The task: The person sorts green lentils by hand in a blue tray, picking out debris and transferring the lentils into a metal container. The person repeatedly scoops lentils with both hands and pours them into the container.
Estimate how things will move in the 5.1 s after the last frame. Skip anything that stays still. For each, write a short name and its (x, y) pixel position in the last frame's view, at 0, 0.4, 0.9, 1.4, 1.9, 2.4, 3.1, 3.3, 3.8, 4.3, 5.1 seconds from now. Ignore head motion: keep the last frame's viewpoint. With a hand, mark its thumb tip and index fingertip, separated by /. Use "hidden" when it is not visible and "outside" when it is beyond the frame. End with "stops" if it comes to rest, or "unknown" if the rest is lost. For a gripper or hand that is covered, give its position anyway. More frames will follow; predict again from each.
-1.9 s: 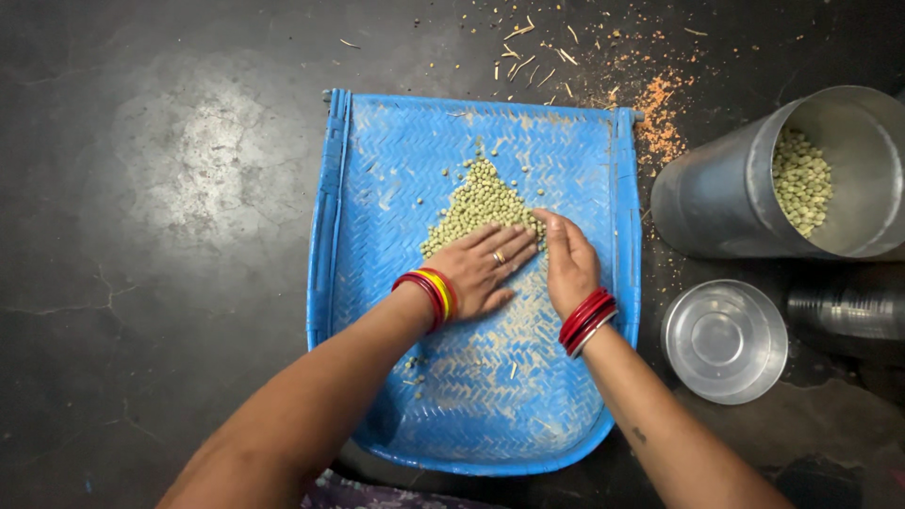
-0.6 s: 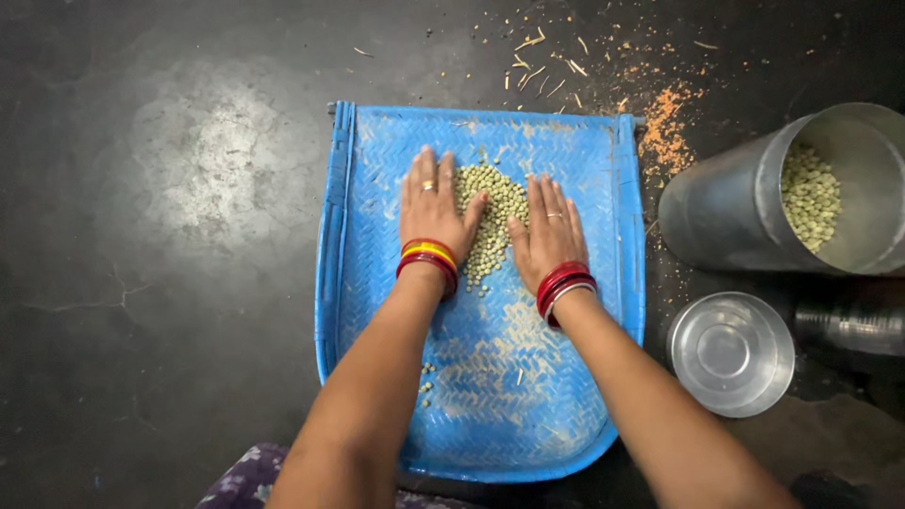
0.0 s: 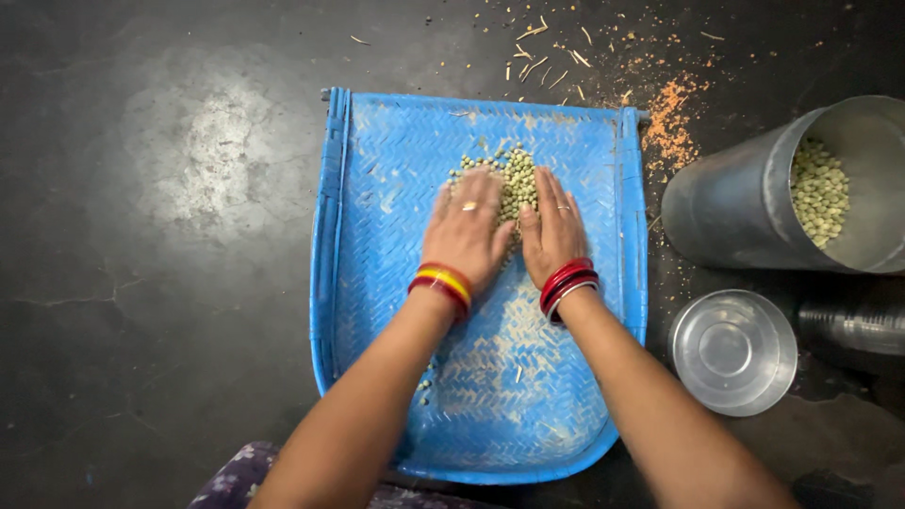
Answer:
pile of green lentils: (505, 195) (501, 201) (504, 220) (506, 225) (532, 212) (540, 219) stops
handful of green lentils: hidden hidden hidden hidden hidden (559, 245) (576, 233) (588, 230) (624, 231) (616, 231) (607, 217)
left hand: (511, 225)/(495, 176) (511, 210)/(463, 159) (513, 179)/(504, 132) (481, 207)/(468, 169) (536, 206)/(526, 180) (558, 224)/(563, 204) (487, 206)/(527, 175) (490, 207)/(542, 178) (520, 199)/(577, 171) (528, 202)/(579, 176) (577, 185)/(618, 157)
right hand: (527, 204)/(541, 169) (537, 187)/(548, 156) (518, 168)/(517, 140) (560, 186)/(540, 176) (579, 193)/(546, 180) (581, 218)/(552, 201) (603, 216)/(595, 191) (622, 209)/(612, 182) (677, 207)/(655, 172) (695, 213)/(656, 166) (746, 202)/(707, 150)

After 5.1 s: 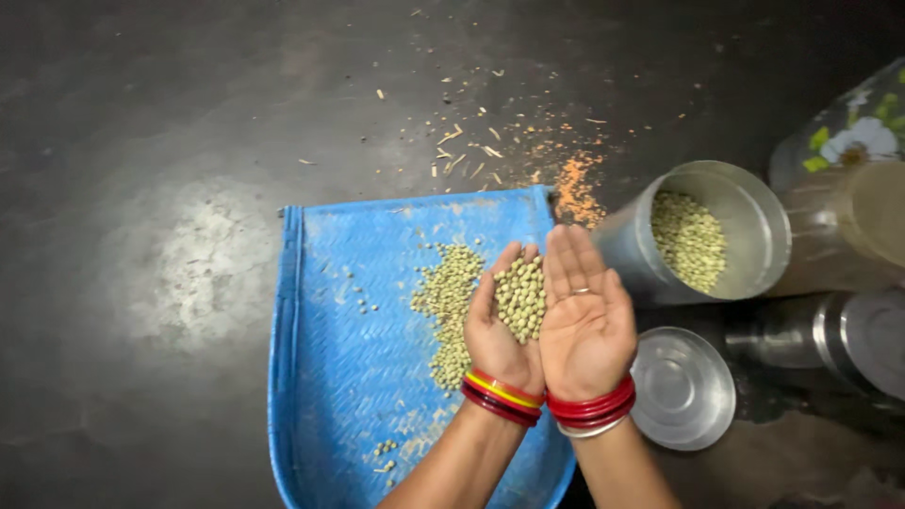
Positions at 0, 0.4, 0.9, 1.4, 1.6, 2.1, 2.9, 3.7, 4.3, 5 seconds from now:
pile of green lentils: (450, 304) (450, 304) (450, 304) (450, 304) (450, 304) (456, 354) (465, 366) (474, 380) (477, 377) (473, 386)
handful of green lentils: (520, 297) (700, 209) hidden hidden hidden hidden hidden hidden hidden hidden
left hand: (488, 274)/(518, 244) (684, 173)/(717, 163) (700, 198)/(713, 166) (430, 300)/(399, 271) (396, 312)/(341, 277) (479, 289)/(447, 232) (519, 372)/(526, 319) (508, 335)/(484, 264) (530, 420)/(532, 347) (458, 457)/(463, 361)
right hand: (618, 271)/(580, 232) (834, 197)/(788, 147) (779, 208)/(734, 161) (514, 297)/(490, 276) (530, 293)/(509, 273) (534, 292)/(514, 270) (550, 290)/(524, 271) (556, 289)/(528, 270) (553, 293)/(526, 275) (557, 323)/(527, 309)

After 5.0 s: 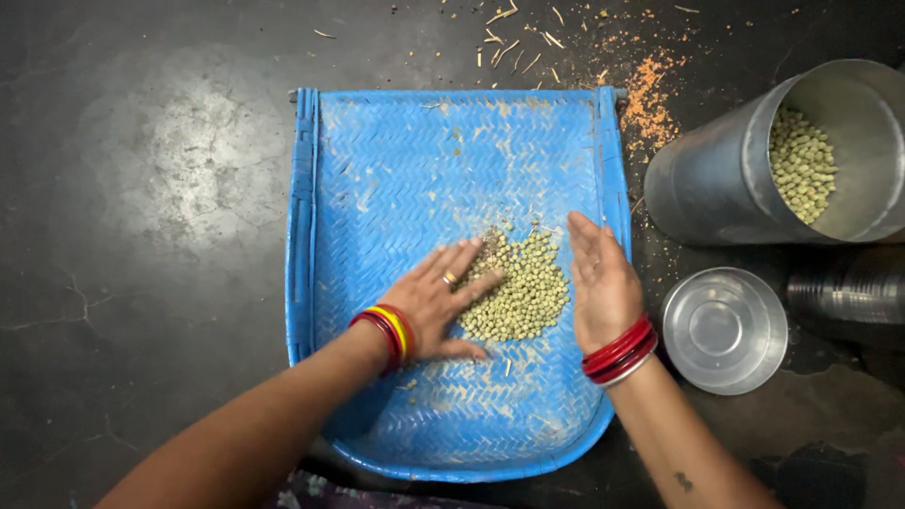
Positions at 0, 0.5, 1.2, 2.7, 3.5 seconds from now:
pile of green lentils: (515, 287) (519, 273) (515, 273) (538, 267) (538, 267)
left hand: (487, 357)/(499, 266) (545, 345)/(563, 315) (574, 249)/(564, 263) (575, 152)/(630, 135) (500, 262)/(466, 204)
right hand: (609, 233)/(574, 219) (640, 224)/(596, 208) (646, 222)/(607, 205) outside (632, 224)/(609, 198)

